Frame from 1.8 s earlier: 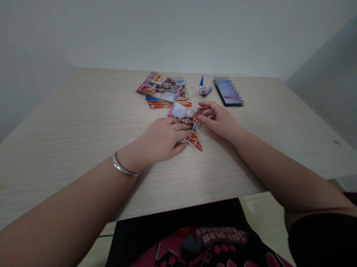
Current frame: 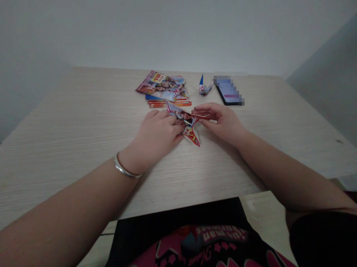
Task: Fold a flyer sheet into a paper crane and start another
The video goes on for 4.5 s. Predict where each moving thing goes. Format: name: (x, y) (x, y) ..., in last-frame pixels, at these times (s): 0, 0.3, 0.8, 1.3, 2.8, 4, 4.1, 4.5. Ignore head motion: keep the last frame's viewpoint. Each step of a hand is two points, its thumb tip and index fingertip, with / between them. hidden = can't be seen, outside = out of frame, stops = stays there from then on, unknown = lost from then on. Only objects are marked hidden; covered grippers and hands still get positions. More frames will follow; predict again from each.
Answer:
colorful creased flyer sheet: (187, 122) (190, 121) (190, 122) (192, 126) (191, 119) (191, 115) stops
left hand: (183, 134)/(179, 134) (185, 130)/(180, 133) (185, 130)/(189, 111) (188, 132)/(192, 106) (185, 121)/(192, 117) (191, 122)/(192, 119) (191, 121)/(192, 120) (189, 119)/(188, 121)
right hand: (197, 121)/(192, 111) (198, 122)/(190, 106) (195, 123)/(195, 114) (195, 127)/(198, 123) (195, 125)/(191, 118) stops

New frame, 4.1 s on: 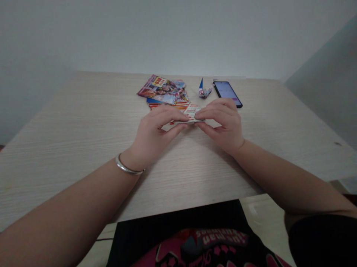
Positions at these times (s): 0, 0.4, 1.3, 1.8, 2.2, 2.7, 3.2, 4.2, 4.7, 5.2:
left hand: (188, 124)/(189, 123) (187, 122)/(186, 124) (184, 123)/(183, 124) (182, 123)/(183, 125) (182, 125)/(180, 128) (186, 126)/(183, 130) (188, 127)/(180, 134) (188, 127)/(181, 132) (186, 127)/(180, 132) (185, 124)/(177, 128)
right hand: (196, 122)/(192, 122) (192, 125)/(191, 120) (196, 124)/(194, 120) (197, 122)/(194, 119) (194, 124)/(195, 124) (192, 128)/(191, 128) (193, 127)/(191, 126) (194, 123)/(194, 124) (198, 120)/(197, 121) (200, 119)/(199, 116)

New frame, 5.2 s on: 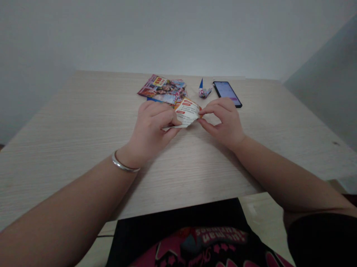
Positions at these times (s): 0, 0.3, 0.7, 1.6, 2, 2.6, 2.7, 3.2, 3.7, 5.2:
colorful creased flyer sheet: (186, 114) (188, 115) (186, 114) (193, 106) (195, 111) (192, 125) (191, 125) (189, 124) stops
left hand: (183, 124)/(175, 128) (184, 124)/(178, 127) (181, 124)/(177, 125) (181, 126)/(183, 112) (183, 130)/(186, 120) (183, 139)/(187, 137) (182, 140)/(183, 139) (182, 144)/(184, 134) (183, 142)/(183, 136) (184, 143)/(185, 143)
right hand: (198, 119)/(197, 116) (196, 121)/(195, 119) (197, 122)/(196, 118) (207, 112)/(201, 98) (207, 113)/(201, 104) (198, 118)/(197, 102) (199, 120)/(196, 101) (198, 122)/(192, 103) (198, 117)/(196, 107) (193, 130)/(197, 126)

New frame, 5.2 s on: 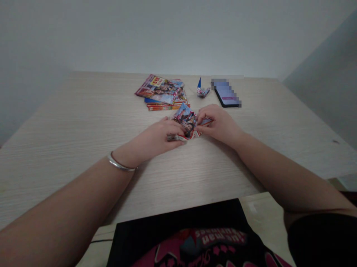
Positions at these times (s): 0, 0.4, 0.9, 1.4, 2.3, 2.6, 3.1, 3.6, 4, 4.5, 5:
left hand: (185, 142)/(186, 143) (182, 144)/(188, 148) (183, 153)/(188, 147) (186, 138)/(182, 140) (186, 142)/(192, 139) (181, 140)/(189, 139) (180, 141)/(187, 134) (183, 137)/(183, 136) (180, 130)/(180, 107) (177, 124)/(177, 123) (191, 127)/(187, 121)
right hand: (193, 129)/(197, 125) (192, 129)/(194, 109) (194, 122)/(193, 115) (195, 118)/(190, 109) (193, 120)/(190, 112) (193, 120)/(189, 110) (193, 121)/(189, 111) (191, 124)/(189, 120) (192, 121)/(188, 114) (195, 126)/(184, 120) (193, 122)/(187, 122)

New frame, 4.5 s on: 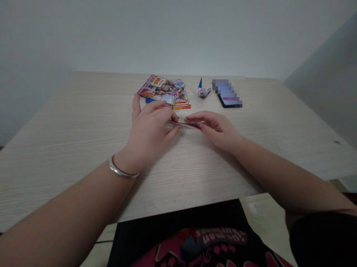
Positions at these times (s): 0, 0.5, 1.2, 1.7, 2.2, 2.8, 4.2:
colorful creased flyer sheet: (186, 125) (189, 124) (188, 116) (190, 119) (189, 122) (188, 118) (187, 117)
left hand: (177, 125)/(178, 124) (191, 129)/(188, 123) (187, 126)/(187, 127) (183, 124)/(182, 128) (184, 126)/(178, 133) (186, 128)/(181, 131) (185, 126)/(178, 133)
right hand: (195, 127)/(185, 122) (193, 124)/(187, 124) (193, 124)/(193, 126) (196, 123)/(194, 123) (193, 125)/(193, 124) (190, 129)/(193, 129) (192, 124)/(193, 125)

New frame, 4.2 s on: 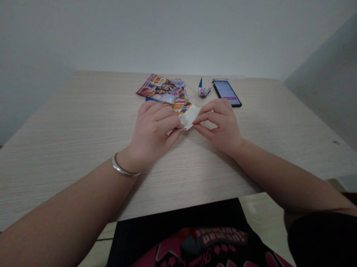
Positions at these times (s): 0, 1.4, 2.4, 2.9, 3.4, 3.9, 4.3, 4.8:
colorful creased flyer sheet: (187, 117) (187, 116) (186, 109) (193, 131) (188, 123) (189, 128) (190, 130) (188, 134)
left hand: (185, 126)/(178, 133) (182, 124)/(177, 134) (176, 119)/(169, 86) (186, 143)/(192, 139) (184, 139)/(181, 137) (186, 143)/(190, 134) (192, 153)/(193, 138) (193, 158)/(197, 136)
right hand: (192, 124)/(193, 125) (196, 123)/(196, 124) (202, 112)/(201, 99) (202, 111)/(199, 111) (202, 111)/(204, 106) (198, 114)/(199, 100) (197, 116)/(195, 105) (196, 125)/(197, 109)

